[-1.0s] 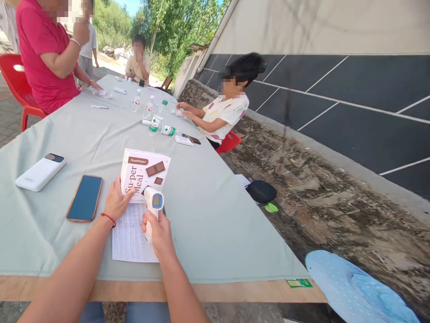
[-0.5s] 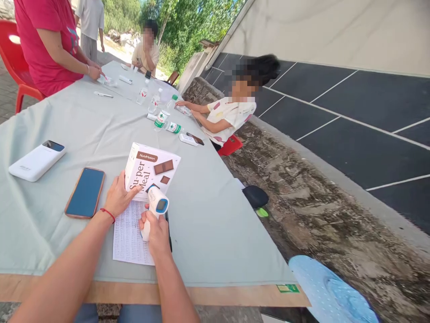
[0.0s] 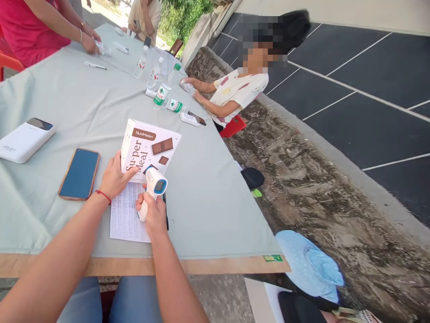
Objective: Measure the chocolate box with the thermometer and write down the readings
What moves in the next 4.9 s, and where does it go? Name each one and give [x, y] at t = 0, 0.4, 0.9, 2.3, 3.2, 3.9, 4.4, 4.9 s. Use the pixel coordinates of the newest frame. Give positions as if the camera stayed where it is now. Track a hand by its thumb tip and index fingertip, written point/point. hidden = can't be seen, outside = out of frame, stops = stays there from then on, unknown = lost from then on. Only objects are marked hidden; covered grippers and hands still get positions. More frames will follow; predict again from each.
white Super Meal chocolate box: [149, 151] [148, 153] hidden [136, 134] stops
white and blue infrared thermometer: [153, 189] [152, 192] [152, 194] [187, 199] [194, 205] stops
black pen: [167, 220] [167, 220] [167, 220] [167, 220] [176, 204] [180, 214] [177, 212] [174, 214]
right hand: [144, 193]/[143, 188] [143, 193]/[142, 190] [144, 197]/[143, 194] [182, 209]/[188, 199] [174, 203]/[171, 191] [161, 205]/[164, 208] [156, 207]/[157, 208] [154, 207]/[155, 212]

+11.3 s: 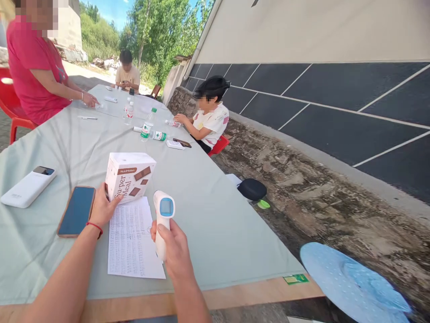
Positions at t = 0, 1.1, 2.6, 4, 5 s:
white Super Meal chocolate box: [130, 177] [131, 168] stops
white and blue infrared thermometer: [163, 218] [188, 221] [189, 230] stops
black pen: hidden [166, 238] [181, 243] [178, 243] [182, 243]
left hand: [122, 194]/[114, 185] [120, 194]/[113, 177] [142, 238]/[144, 226] stops
right hand: [157, 223]/[156, 231] [187, 229]/[191, 222] [155, 239]/[154, 242] stops

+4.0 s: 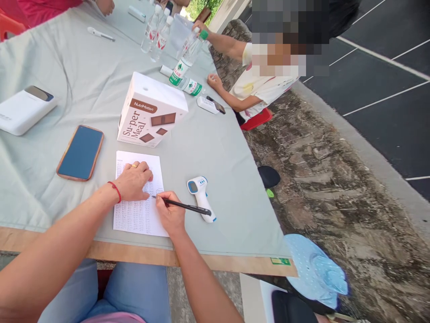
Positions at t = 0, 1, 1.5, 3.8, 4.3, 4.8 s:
white Super Meal chocolate box: [151, 110] [151, 110] [151, 110] [152, 140] stops
white and blue infrared thermometer: [201, 196] [201, 196] [201, 196] [169, 158] stops
left hand: [146, 194]/[149, 182] [146, 194]/[149, 183] [146, 194]/[149, 183] [139, 146]/[133, 138] [139, 148]/[133, 140] [137, 152]/[132, 137]
right hand: [158, 197]/[157, 200] [161, 197]/[159, 200] [160, 197]/[158, 200] [158, 164]/[155, 172] unknown

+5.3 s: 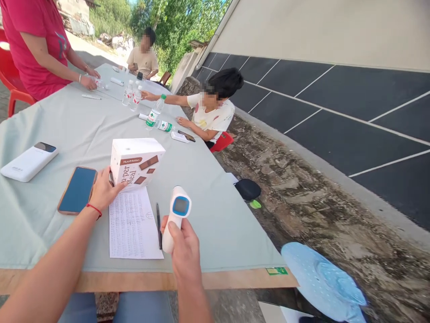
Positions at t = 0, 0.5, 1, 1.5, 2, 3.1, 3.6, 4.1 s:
white Super Meal chocolate box: [136, 164] [137, 146] stops
white and blue infrared thermometer: [177, 214] [189, 216] [181, 211] stops
black pen: [159, 226] [159, 226] [159, 226] [166, 203] [172, 214] [165, 215] stops
left hand: [126, 183]/[117, 170] [119, 179]/[111, 159] [126, 198]/[119, 186] [118, 185]/[121, 186] [136, 209]/[138, 203] stops
right hand: [170, 220]/[165, 225] [182, 223]/[177, 216] [170, 215]/[173, 215] [163, 207]/[164, 197] [153, 211]/[154, 211] [146, 214]/[146, 216] stops

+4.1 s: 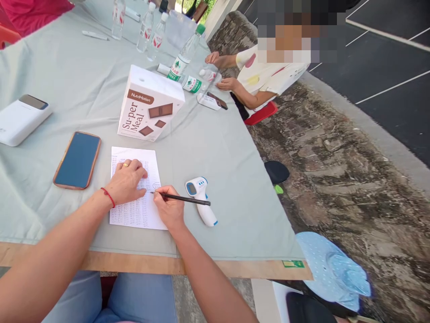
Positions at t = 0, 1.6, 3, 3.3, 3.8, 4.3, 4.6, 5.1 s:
white Super Meal chocolate box: [149, 103] [149, 103] [153, 136] [153, 136] [156, 135] [155, 136] [154, 136] [137, 114]
white and blue infrared thermometer: [201, 199] [201, 199] [187, 161] [175, 152] [175, 155] [174, 157] [174, 158] [185, 177]
black pen: [181, 198] [188, 201] [189, 229] stops
left hand: [142, 189]/[145, 180] [143, 189]/[145, 179] [137, 139]/[134, 133] [136, 144]/[132, 133] [140, 146]/[133, 132] [140, 150]/[132, 132] [138, 161]/[132, 146] [120, 144]/[110, 124]
right hand: [156, 193]/[156, 195] [163, 189]/[162, 189] [186, 167]/[176, 174] [167, 155]/[162, 164] [163, 158]/[158, 159] [162, 161]/[158, 170] [163, 164]/[160, 175] [175, 183]/[170, 185]

